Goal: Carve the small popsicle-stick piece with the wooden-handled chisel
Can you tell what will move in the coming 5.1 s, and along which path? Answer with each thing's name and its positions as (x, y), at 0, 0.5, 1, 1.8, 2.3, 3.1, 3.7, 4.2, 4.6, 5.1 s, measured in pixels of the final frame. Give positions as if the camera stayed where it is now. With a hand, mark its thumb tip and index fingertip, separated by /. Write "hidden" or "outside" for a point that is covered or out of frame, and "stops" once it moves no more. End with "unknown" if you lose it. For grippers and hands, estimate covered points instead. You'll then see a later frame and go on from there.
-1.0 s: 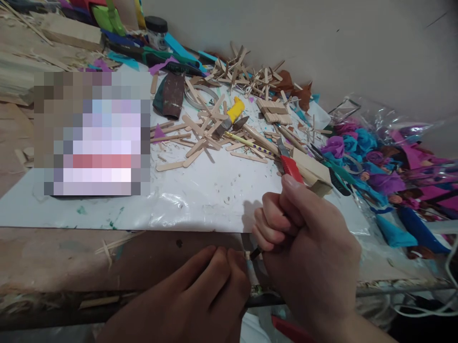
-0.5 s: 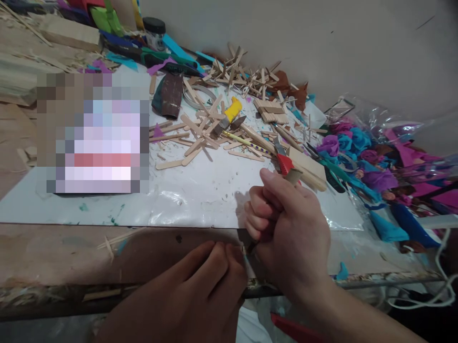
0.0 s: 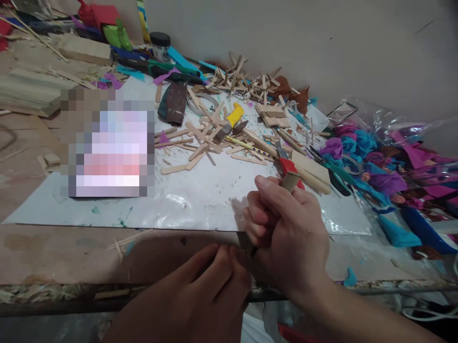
wooden-handled chisel: (276, 210) (284, 210) (281, 217) (284, 217) (285, 214) (287, 214) (292, 222) (281, 214) (291, 215) (290, 215)
left hand: (232, 291)/(243, 275) (235, 288)/(241, 277) (252, 299)/(254, 267) (239, 297)/(241, 279) (236, 292)/(242, 279) (257, 297)/(257, 265) (258, 306)/(258, 275) (240, 285)/(240, 282) (240, 295)/(241, 276) (243, 293)/(243, 275)
right hand: (245, 173)/(274, 210) (270, 164)/(299, 215) (257, 173)/(293, 219) (276, 157)/(298, 223) (269, 167)/(299, 222) (271, 168)/(298, 222) (258, 187)/(295, 238) (271, 161)/(292, 214) (285, 159)/(301, 217) (273, 163)/(293, 226)

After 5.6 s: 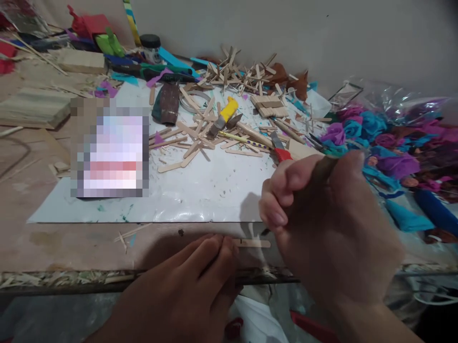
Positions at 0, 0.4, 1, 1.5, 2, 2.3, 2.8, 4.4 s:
wooden-handled chisel: (304, 195) (304, 202) (291, 215) (288, 211) (284, 212) (285, 211) (290, 214) (293, 220)
left hand: (235, 276)/(236, 261) (247, 279)/(257, 247) (234, 280)/(238, 259) (234, 280)/(238, 260) (236, 284)/(237, 263) (235, 280)/(237, 262) (232, 277)/(236, 260) (233, 277)/(237, 263)
right hand: (332, 132)/(299, 186) (289, 133)/(320, 225) (306, 159)/(323, 213) (285, 171)/(334, 231) (248, 179)/(322, 223) (273, 170)/(329, 222) (275, 158)/(325, 222) (294, 148)/(330, 215)

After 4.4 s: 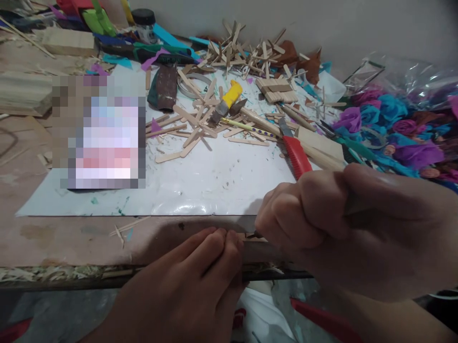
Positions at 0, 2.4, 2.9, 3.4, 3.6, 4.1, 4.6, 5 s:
wooden-handled chisel: (315, 215) (337, 282) (331, 280) (332, 279) (340, 278) (345, 270) (336, 288) (340, 254)
left hand: (237, 274)/(241, 257) (257, 281)/(265, 246) (251, 280)/(258, 250) (240, 270)/(242, 253) (241, 273)/(242, 251) (234, 267)/(241, 247) (251, 276)/(254, 253) (272, 281)/(273, 245)

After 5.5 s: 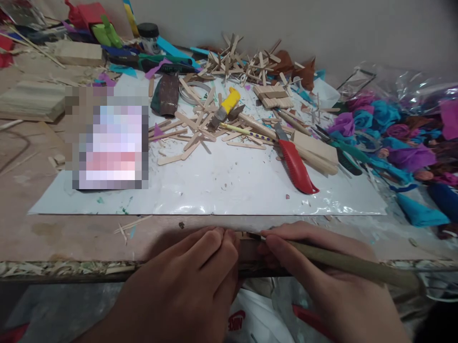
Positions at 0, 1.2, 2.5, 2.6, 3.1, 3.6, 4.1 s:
wooden-handled chisel: (333, 260) (287, 211) (315, 216) (316, 217) (313, 214) (311, 230) (295, 203)
left hand: (250, 271)/(255, 247) (241, 269)/(239, 254) (241, 265)/(241, 248) (240, 267)/(240, 246) (240, 267)/(240, 245) (240, 272)/(239, 256) (240, 265)/(239, 248)
right hand: (266, 230)/(263, 245) (238, 240)/(255, 253) (262, 215)/(275, 254) (260, 218)/(277, 254) (256, 215)/(274, 247) (231, 248)/(255, 247) (246, 213)/(264, 238)

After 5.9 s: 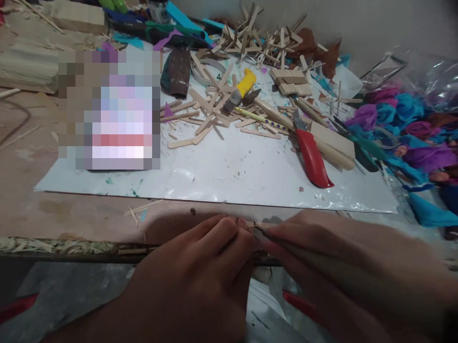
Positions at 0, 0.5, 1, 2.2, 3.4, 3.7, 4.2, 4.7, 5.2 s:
wooden-handled chisel: (336, 272) (344, 279) (350, 285) (349, 297) (365, 277) (364, 271) (370, 268) (360, 269) (364, 242)
left hand: (254, 252)/(256, 248) (267, 265)/(272, 242) (252, 255)/(253, 238) (252, 255)/(252, 237) (258, 262)/(251, 244) (255, 260)/(249, 243) (261, 262)/(251, 245) (261, 260)/(254, 239) (261, 261)/(251, 240)

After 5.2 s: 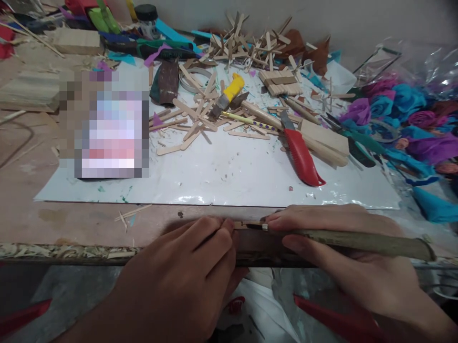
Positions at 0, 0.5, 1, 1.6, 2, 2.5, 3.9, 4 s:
wooden-handled chisel: (342, 239) (344, 261) (338, 238) (345, 263) (345, 265) (343, 279) (325, 230) (326, 229)
left hand: (243, 261)/(239, 241) (244, 263)/(239, 239) (244, 266)/(238, 241) (241, 261)/(237, 240) (261, 271)/(265, 243) (241, 260)/(240, 241) (242, 265)/(238, 241) (242, 266)/(238, 242)
right hand: (281, 225)/(273, 229) (281, 232)/(271, 243) (280, 223)/(271, 230) (294, 235)/(275, 241) (289, 235)/(271, 243) (285, 244)/(271, 253) (265, 228)/(265, 238) (264, 227)/(264, 236)

